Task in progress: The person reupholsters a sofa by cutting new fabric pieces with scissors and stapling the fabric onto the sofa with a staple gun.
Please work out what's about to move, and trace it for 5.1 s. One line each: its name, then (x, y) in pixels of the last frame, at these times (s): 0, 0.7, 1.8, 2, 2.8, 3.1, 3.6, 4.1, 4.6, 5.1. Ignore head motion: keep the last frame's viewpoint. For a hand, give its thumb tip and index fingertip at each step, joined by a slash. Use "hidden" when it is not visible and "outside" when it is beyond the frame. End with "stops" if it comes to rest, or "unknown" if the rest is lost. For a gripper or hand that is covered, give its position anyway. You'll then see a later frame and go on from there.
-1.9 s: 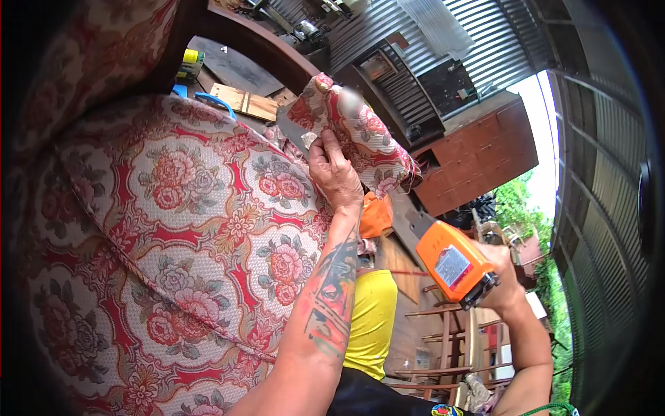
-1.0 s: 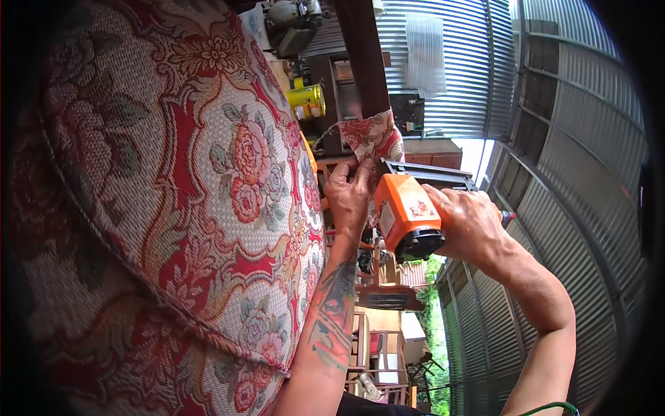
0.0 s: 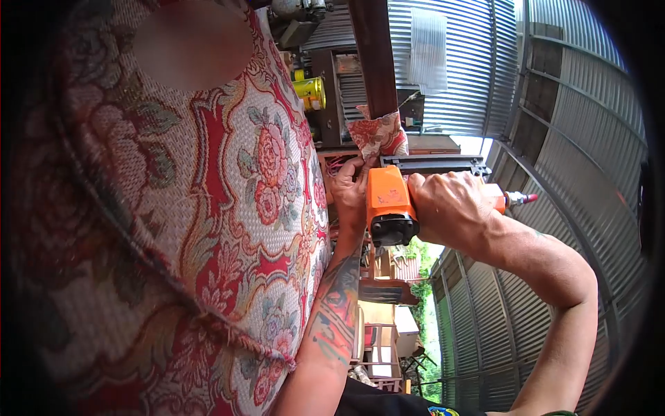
orange pneumatic staple gun: (395, 201) (386, 317) (346, 319) (349, 316) (349, 312) (350, 311) (378, 302) (378, 302) (383, 284) (389, 286)
small floral fabric piece: (378, 138) (386, 164) (392, 176) (398, 179) (386, 171) (391, 175) (385, 170) (392, 174) (388, 168) (400, 178)
left hand: (372, 162)/(375, 164) (371, 153)/(366, 161) (402, 173)/(391, 151) (400, 185)/(389, 169) (391, 167)/(378, 151) (395, 169)/(388, 157) (381, 178)/(374, 177) (394, 186)/(368, 186) (381, 185)/(364, 187) (404, 197)/(383, 189)
right hand: (426, 207)/(429, 197) (382, 331)/(391, 313) (346, 329)/(345, 328) (348, 326)/(349, 327) (349, 323)/(350, 322) (349, 322)/(349, 319) (375, 312)/(378, 308) (372, 313)/(380, 303) (375, 297)/(384, 286) (381, 298)/(392, 282)

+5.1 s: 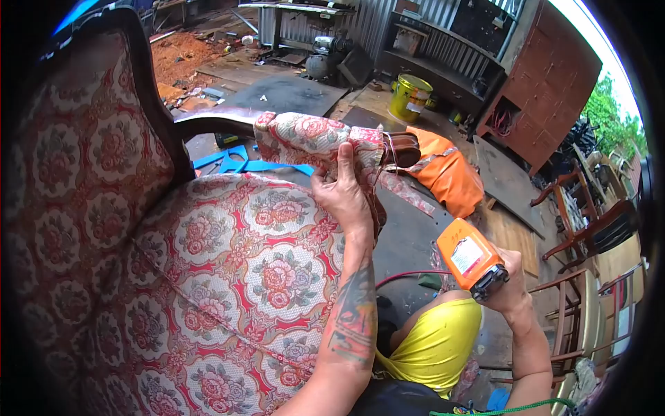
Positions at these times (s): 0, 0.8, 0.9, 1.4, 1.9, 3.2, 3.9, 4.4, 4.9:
orange pneumatic staple gun: (469, 257) (448, 236) (440, 237) (389, 230) (353, 201) (353, 195) (452, 252) (434, 253) (436, 257)
left hand: (338, 149)/(337, 158) (348, 155)/(348, 158) (347, 153)/(347, 157) (350, 155)/(351, 160) (348, 159)/(352, 166) (350, 162)/(354, 171) (334, 154)/(336, 149) (342, 145)/(289, 143) (345, 147)/(292, 144)
right hand: (459, 282)/(470, 249) (443, 258)/(449, 220) (436, 257)/(442, 219) (397, 255)/(396, 197) (360, 226)/(352, 181) (362, 225)/(367, 186) (440, 283)/(443, 264) (427, 272)/(438, 247) (427, 278)/(445, 244)

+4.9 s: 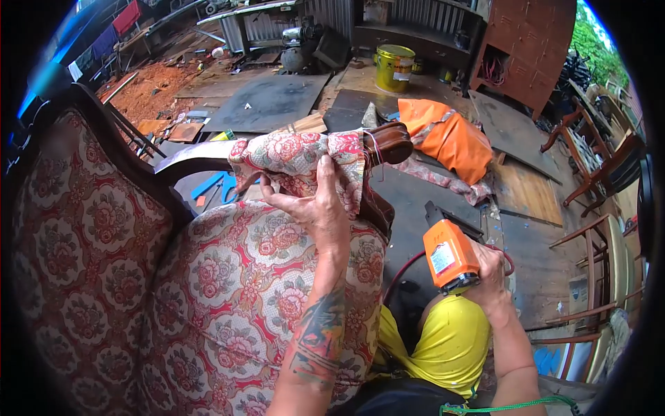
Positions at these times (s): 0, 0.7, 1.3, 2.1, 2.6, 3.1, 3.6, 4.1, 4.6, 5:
orange pneumatic staple gun: (450, 253) (418, 261) (408, 270) (377, 253) (356, 233) (343, 229) (342, 229) (366, 244) (471, 164) (488, 68)
small floral fabric piece: (297, 161) (293, 162) (286, 169) (300, 155) (305, 149) (303, 151) (300, 153) (297, 155) (294, 162) (299, 166)
left hand: (325, 162)/(271, 170) (334, 176)/(344, 187) (309, 187)/(321, 178) (337, 177)/(346, 180) (340, 178)/(346, 184) (337, 176)/(347, 189) (340, 181)/(338, 189) (333, 178)/(331, 165) (323, 180)/(330, 173) (258, 195)/(286, 176)
right hand: (444, 276)/(457, 238) (414, 279)/(424, 250) (400, 293)/(405, 261) (381, 279)/(377, 237) (366, 252)/(358, 213) (354, 253)/(342, 211) (358, 254)/(353, 222) (363, 269)/(365, 247) (451, 208)/(458, 179) (490, 101)/(476, 89)

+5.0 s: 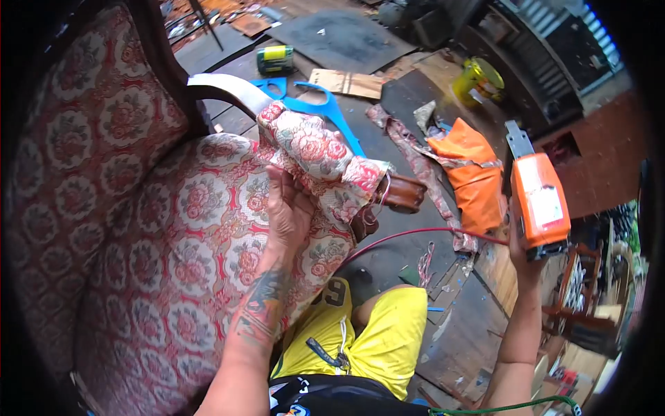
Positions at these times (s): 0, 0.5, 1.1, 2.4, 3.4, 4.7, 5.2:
orange pneumatic staple gun: (539, 198) (564, 191) (583, 133) (480, 90) (421, 59) (244, 53) (231, 138)
small floral fabric piece: (317, 158) (313, 159) (316, 145) (316, 138) (317, 156) stops
left hand: (267, 169)/(303, 156) (274, 160)/(292, 150) (347, 163)/(316, 171) (347, 159)/(335, 166) (288, 202)/(305, 198) (293, 168)/(310, 161) (303, 167)/(321, 168)
right hand: (516, 221)/(514, 204) (547, 207)/(546, 201) (567, 163)/(563, 171) (486, 117)/(477, 103) (449, 62)/(401, 49) (305, 40)/(280, 63) (247, 140)/(238, 142)

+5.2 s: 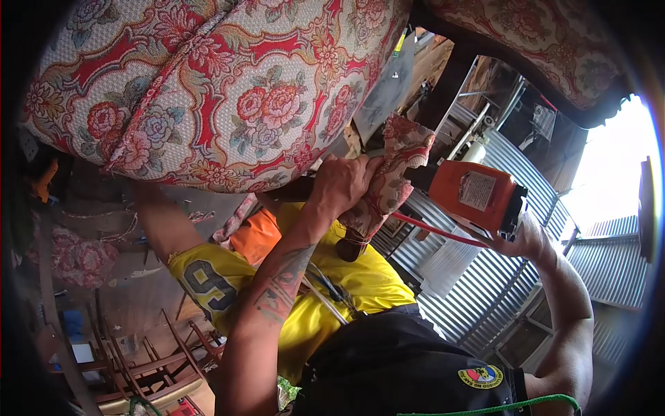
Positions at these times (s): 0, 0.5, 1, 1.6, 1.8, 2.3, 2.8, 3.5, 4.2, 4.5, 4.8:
orange pneumatic staple gun: (474, 196) (432, 180) (434, 173) (411, 161) (403, 160) (393, 163) (420, 138) (394, 169) (388, 166) (376, 167) (387, 175)
small floral fabric piece: (389, 179) (386, 177) (389, 178) (387, 184) (387, 188) (385, 191) (393, 184) (383, 192) (380, 198) (380, 199) (378, 203)
left hand: (378, 162)/(364, 168) (379, 162)/(367, 166) (377, 164)/(367, 167) (375, 164)/(366, 174) (372, 165)/(367, 173) (369, 170)/(366, 172) (373, 165)/(368, 170) (371, 170)/(364, 174) stops
right hand: (479, 241)/(475, 215) (439, 221)/(436, 184) (426, 225)/(440, 190) (406, 209)/(414, 166) (397, 208)/(408, 171) (392, 208)/(402, 178) (411, 195)/(419, 153) (396, 211)/(401, 192) (393, 214)/(398, 188) (379, 217)/(387, 184) (391, 224)/(399, 194)

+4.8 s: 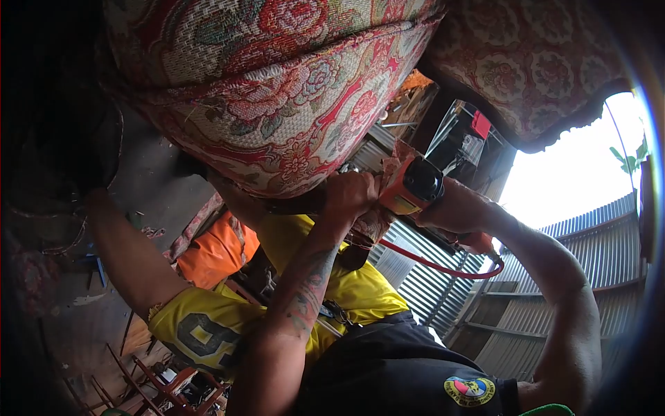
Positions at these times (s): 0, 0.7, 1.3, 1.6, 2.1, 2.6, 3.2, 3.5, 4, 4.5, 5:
orange pneumatic staple gun: (412, 186) (408, 184) (410, 194) (410, 193) (407, 199) (435, 176) (477, 217) (440, 225) (423, 231) (400, 236) (386, 242)
small floral fabric piece: (374, 215) (372, 217) (368, 220) (368, 220) (368, 218) (374, 210) (421, 191) (421, 187) (402, 192) (422, 191) (419, 183)
left hand: (376, 189)/(361, 187) (374, 192)/(363, 187) (368, 183)/(359, 185) (373, 181)/(361, 186) (370, 182)/(361, 183) (372, 180)/(359, 179) (398, 210)/(398, 196) (412, 224)/(411, 195) (402, 180)/(383, 168) (409, 225)/(410, 204) (406, 198)/(419, 182)
right hand: (420, 224)/(417, 202) (415, 218)/(407, 193) (426, 232)/(409, 191) (427, 230)/(413, 196) (416, 223)/(405, 203) (448, 213)/(439, 189) (461, 229)/(452, 224) (426, 239)/(423, 240) (413, 242)/(412, 246) (393, 249)/(390, 244) (383, 250)/(378, 251)

